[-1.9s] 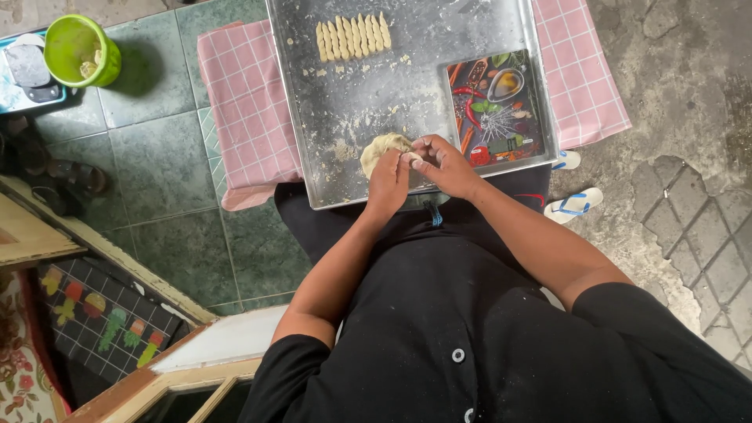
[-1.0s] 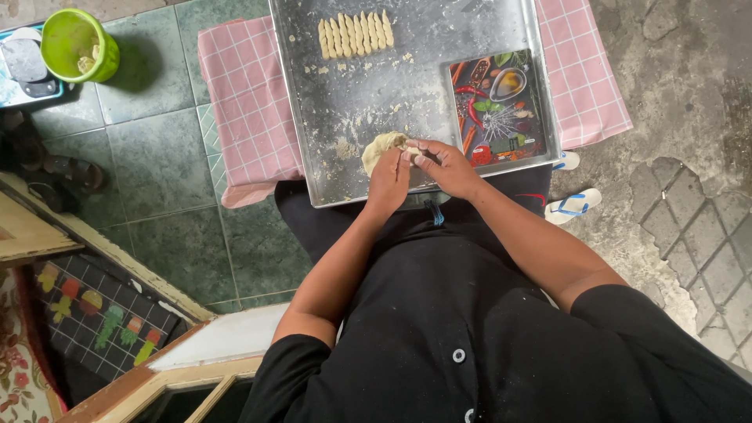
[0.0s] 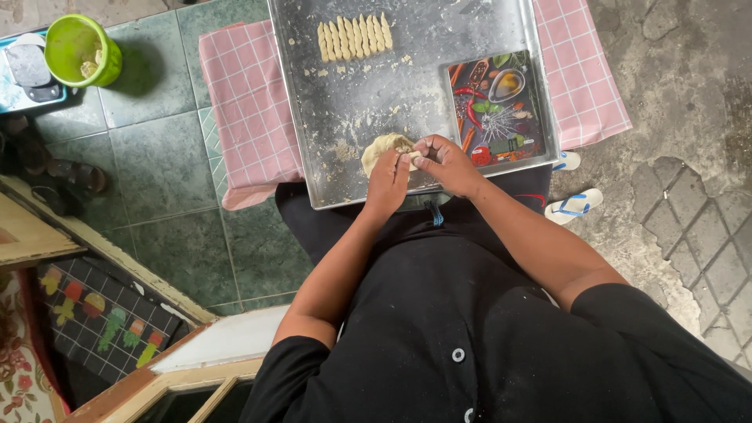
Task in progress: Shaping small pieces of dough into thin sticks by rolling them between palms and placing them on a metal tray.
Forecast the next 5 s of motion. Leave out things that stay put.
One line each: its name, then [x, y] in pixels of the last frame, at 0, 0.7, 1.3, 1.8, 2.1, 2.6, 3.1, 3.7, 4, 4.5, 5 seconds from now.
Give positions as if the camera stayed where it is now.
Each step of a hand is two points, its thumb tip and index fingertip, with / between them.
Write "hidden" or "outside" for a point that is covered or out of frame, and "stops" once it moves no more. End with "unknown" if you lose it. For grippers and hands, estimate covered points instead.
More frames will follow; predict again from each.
left hand: [403, 154]/[402, 169] [408, 154]/[405, 150] [411, 161]/[406, 144] [407, 156]/[401, 149] [400, 150]/[401, 140] [407, 154]/[403, 148] stops

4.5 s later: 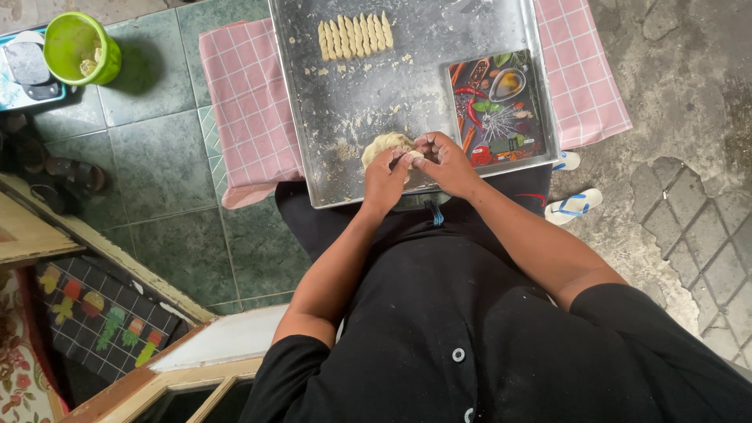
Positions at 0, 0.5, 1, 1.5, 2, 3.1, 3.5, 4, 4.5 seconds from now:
left hand: [409, 156]/[404, 152] [411, 155]/[405, 152] [407, 149]/[404, 147] [403, 150]/[395, 149] [407, 146]/[388, 142] [407, 155]/[403, 149] [415, 158]/[406, 145] [405, 151]/[405, 151] [408, 156]/[405, 151]

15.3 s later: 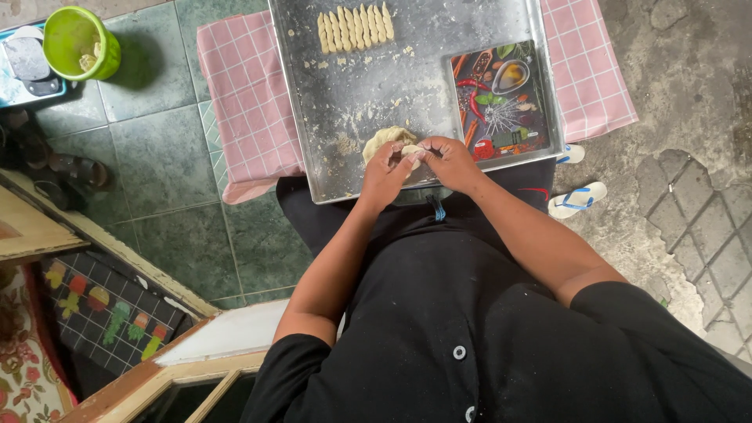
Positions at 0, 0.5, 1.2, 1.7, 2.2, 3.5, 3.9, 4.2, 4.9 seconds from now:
right hand: [419, 152]/[417, 152] [420, 151]/[419, 144] [417, 151]/[419, 142] [412, 155]/[417, 151] [421, 153]/[422, 135] [420, 147]/[417, 141] stops

